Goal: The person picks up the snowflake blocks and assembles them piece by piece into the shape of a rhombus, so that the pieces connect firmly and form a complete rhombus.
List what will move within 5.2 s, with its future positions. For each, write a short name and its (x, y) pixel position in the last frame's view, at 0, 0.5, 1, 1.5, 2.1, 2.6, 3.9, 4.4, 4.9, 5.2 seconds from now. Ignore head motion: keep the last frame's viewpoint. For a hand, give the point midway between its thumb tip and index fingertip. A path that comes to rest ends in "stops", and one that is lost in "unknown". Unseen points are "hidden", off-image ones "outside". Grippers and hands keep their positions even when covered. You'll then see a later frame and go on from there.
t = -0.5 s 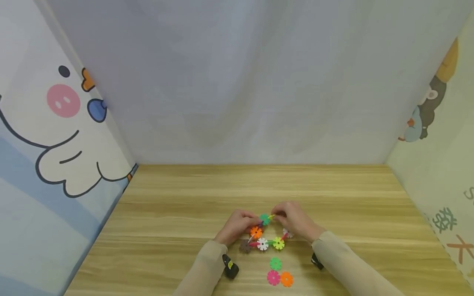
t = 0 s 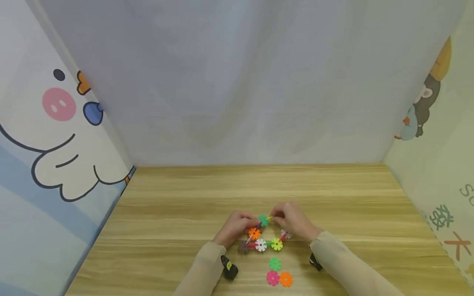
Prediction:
right hand: (266, 216) (265, 216) (263, 216) (265, 215) (274, 220) (278, 232) (277, 270) stops

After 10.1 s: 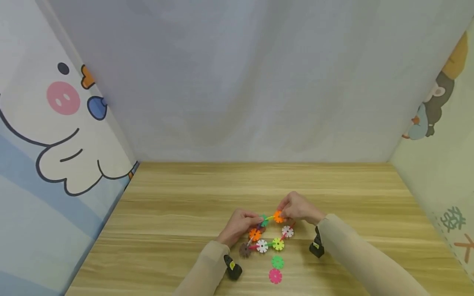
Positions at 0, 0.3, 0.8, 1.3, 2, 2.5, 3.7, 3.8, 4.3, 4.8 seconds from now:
yellow snowflake block: (270, 218) (270, 219) (270, 219) (271, 219) (270, 219) (269, 218) (268, 217) (267, 218) (262, 221) (261, 222)
orange snowflake block: (278, 217) (279, 218) (279, 218) (280, 219) (279, 219) (279, 218) (275, 215) (274, 214) (267, 217) (266, 218)
right hand: (276, 211) (275, 211) (275, 212) (276, 212) (273, 213) (272, 213) (269, 208) (268, 208) (260, 210) (261, 208)

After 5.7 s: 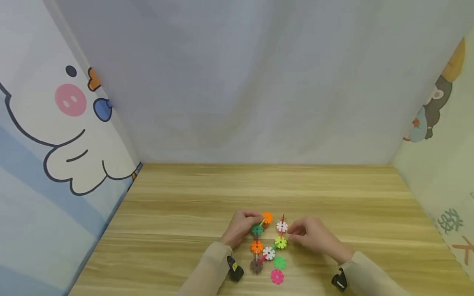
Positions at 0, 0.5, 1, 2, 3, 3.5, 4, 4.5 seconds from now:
light green snowflake block: (280, 263) (280, 263) (279, 261) (285, 258) (291, 238) (283, 214) (277, 209) (274, 211)
right hand: (282, 231) (278, 250) (275, 253) (278, 254) (284, 231) (277, 207) (271, 203) (269, 205)

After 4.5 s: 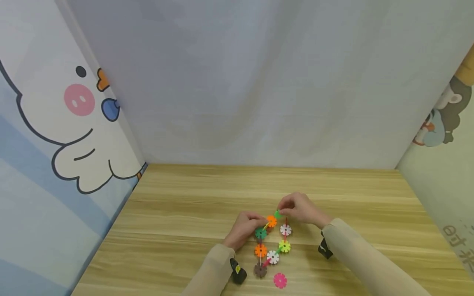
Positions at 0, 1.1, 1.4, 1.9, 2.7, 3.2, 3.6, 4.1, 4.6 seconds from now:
right hand: (273, 209) (272, 214) (271, 214) (270, 213) (269, 211) (284, 210) (293, 219) (287, 242) (274, 269)

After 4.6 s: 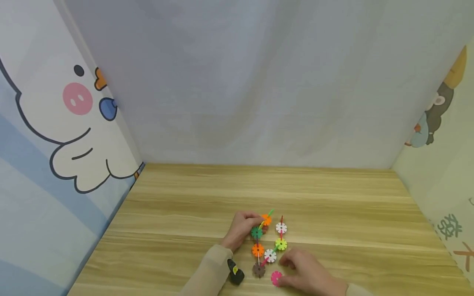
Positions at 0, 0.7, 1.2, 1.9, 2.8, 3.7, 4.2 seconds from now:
pink snowflake block: (277, 278) (276, 277) (277, 278) (280, 274) (282, 242) (280, 210) (278, 209)
right hand: (271, 266) (270, 272) (271, 272) (272, 265) (276, 233) (275, 204) (274, 203)

